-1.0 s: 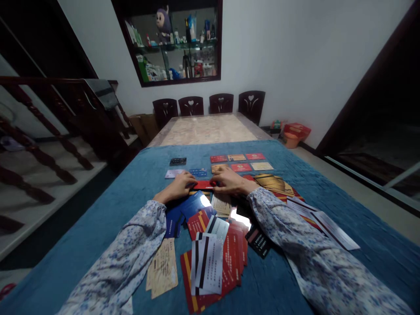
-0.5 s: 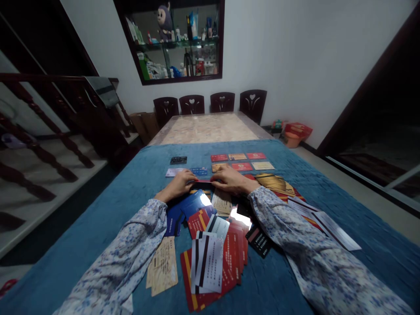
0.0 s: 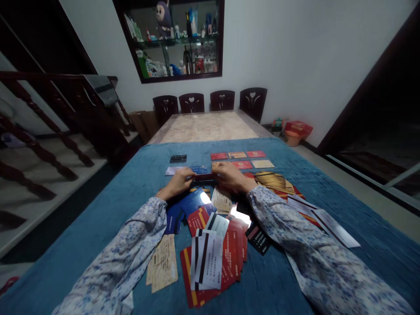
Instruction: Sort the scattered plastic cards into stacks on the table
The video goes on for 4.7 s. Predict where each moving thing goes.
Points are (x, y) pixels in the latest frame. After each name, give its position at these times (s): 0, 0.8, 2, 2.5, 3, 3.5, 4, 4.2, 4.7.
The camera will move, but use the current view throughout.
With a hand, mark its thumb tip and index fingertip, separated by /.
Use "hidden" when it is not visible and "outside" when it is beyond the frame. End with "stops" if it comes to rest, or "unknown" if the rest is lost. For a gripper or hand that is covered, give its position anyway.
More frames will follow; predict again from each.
red cards with gold emblem: (204, 178) (202, 176) (201, 175) (201, 174) (202, 173) (202, 173) (205, 172) (210, 169) (238, 158)
left hand: (193, 179)/(198, 179) (192, 179)/(199, 172) (193, 182)/(198, 173) (193, 181)/(197, 171) (193, 181)/(197, 169) (194, 181)/(197, 170) (197, 179)/(200, 169) (201, 176)/(204, 167) (228, 165)/(230, 158)
right hand: (216, 176)/(212, 177) (215, 177)/(207, 170) (215, 179)/(205, 168) (212, 178)/(206, 168) (211, 178)/(207, 166) (212, 178)/(208, 168) (217, 174)/(213, 169) (222, 172)/(218, 165) (246, 163)/(243, 158)

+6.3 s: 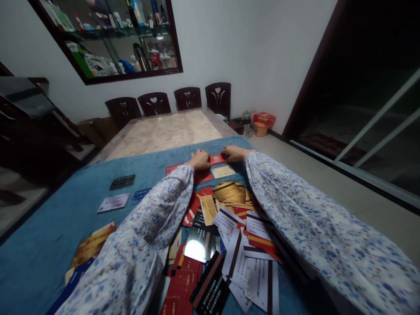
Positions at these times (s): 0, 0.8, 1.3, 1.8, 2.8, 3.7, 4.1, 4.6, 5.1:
bunch of gold cards: (229, 192) (229, 192) (229, 192) (229, 192) (229, 191) (230, 187) (229, 185) (229, 184) (229, 179)
left hand: (211, 166)/(209, 164) (210, 165)/(213, 162) (213, 162)/(214, 162) (216, 172)/(218, 170) (225, 198)/(220, 197) (219, 186)/(220, 193) (214, 185)/(217, 190) (213, 184)/(220, 184) (216, 185)/(220, 188)
right hand: (226, 162)/(221, 158) (226, 161)/(222, 160) (230, 161)/(225, 159) (239, 169)/(234, 170) (236, 192)/(228, 189) (240, 186)/(234, 186) (239, 185)/(235, 184) (238, 184)/(235, 183) (237, 174)/(233, 173)

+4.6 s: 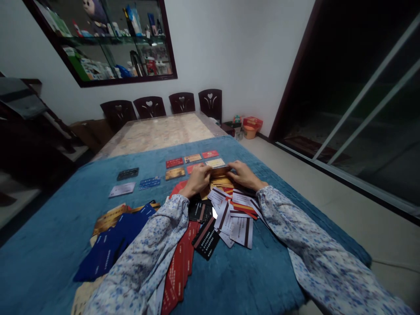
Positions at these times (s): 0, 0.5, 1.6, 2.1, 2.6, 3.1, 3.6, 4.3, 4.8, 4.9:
left hand: (207, 173)/(213, 173) (210, 174)/(213, 176) (209, 169)/(215, 168) (207, 171)/(212, 169) (208, 176)/(214, 164) (210, 178)/(213, 168) (209, 177)/(212, 169) (210, 179)/(212, 174) (207, 181)/(207, 176) (205, 181)/(205, 175)
right hand: (227, 172)/(225, 172) (226, 164)/(223, 163) (223, 170)/(220, 168) (228, 169)/(222, 168) (229, 169)/(221, 164) (225, 171)/(222, 165) (227, 176)/(222, 167) (227, 176)/(223, 170) (225, 177)/(221, 172) (222, 177)/(220, 173)

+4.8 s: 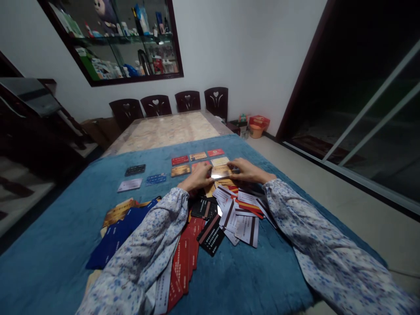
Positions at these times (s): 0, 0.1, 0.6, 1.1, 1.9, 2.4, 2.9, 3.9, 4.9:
bunch of gold cards: (220, 171) (219, 172) (204, 172) (188, 170) (180, 170) stops
left hand: (212, 179)/(212, 173) (210, 179)/(210, 173) (197, 179)/(197, 172) (182, 179)/(183, 173) (173, 177)/(176, 171) (174, 178)/(175, 176) (172, 178)/(176, 176) (172, 176)/(177, 170) (201, 179)/(206, 174)
right hand: (230, 176)/(227, 170) (228, 175)/(225, 171) (214, 175)/(213, 172) (200, 174)/(199, 171) (191, 174)/(190, 169) (191, 174)/(190, 170) (192, 173)/(190, 170) (196, 170)/(193, 165) (230, 172)/(227, 171)

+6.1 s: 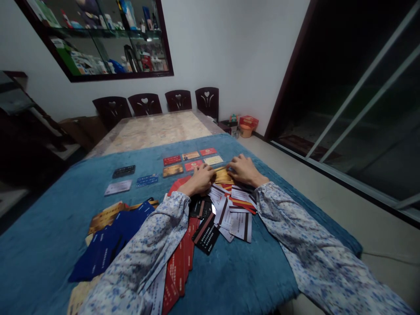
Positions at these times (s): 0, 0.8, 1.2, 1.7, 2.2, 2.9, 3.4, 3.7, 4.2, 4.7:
left hand: (209, 181)/(216, 181) (210, 181)/(221, 175) (210, 182)/(219, 184) (208, 182)/(219, 181) (211, 181)/(216, 182) (212, 181)/(214, 182) (213, 181)/(212, 185) (214, 178)/(212, 183) (210, 172)/(214, 176) (207, 173)/(215, 167)
right hand: (228, 172)/(226, 169) (225, 174)/(227, 175) (219, 185)/(224, 178) (227, 183)/(219, 179) (225, 182)/(226, 178) (228, 182)/(224, 180) (230, 180)/(225, 178) (231, 176)/(226, 177) (228, 170)/(227, 174) (229, 169)/(223, 163)

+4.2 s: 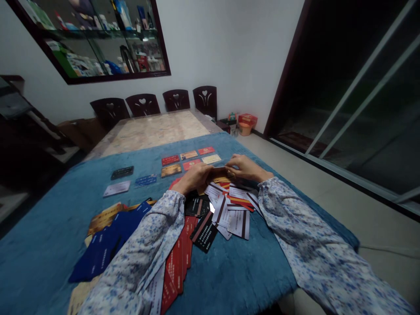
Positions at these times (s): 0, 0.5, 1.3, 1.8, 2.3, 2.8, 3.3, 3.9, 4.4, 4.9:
bunch of gold cards: (219, 171) (219, 169) (217, 168) (217, 168) (216, 169) (213, 170) (202, 170) (187, 171) (177, 170) (173, 170)
left hand: (208, 171)/(212, 175) (205, 172)/(213, 166) (205, 175)/(213, 168) (206, 175)/(211, 169) (206, 176)/(209, 171) (203, 177)/(205, 172) (194, 179)/(195, 172) (178, 179)/(181, 171) (169, 179)/(170, 175) (166, 178)/(168, 174)
right hand: (226, 169)/(225, 173) (227, 167)/(221, 162) (226, 172)/(220, 165) (225, 173)/(220, 164) (224, 173)/(220, 166) (221, 175)/(220, 169) (210, 176)/(209, 169) (194, 177)/(193, 169) (185, 175)/(184, 170) (183, 173)/(181, 169)

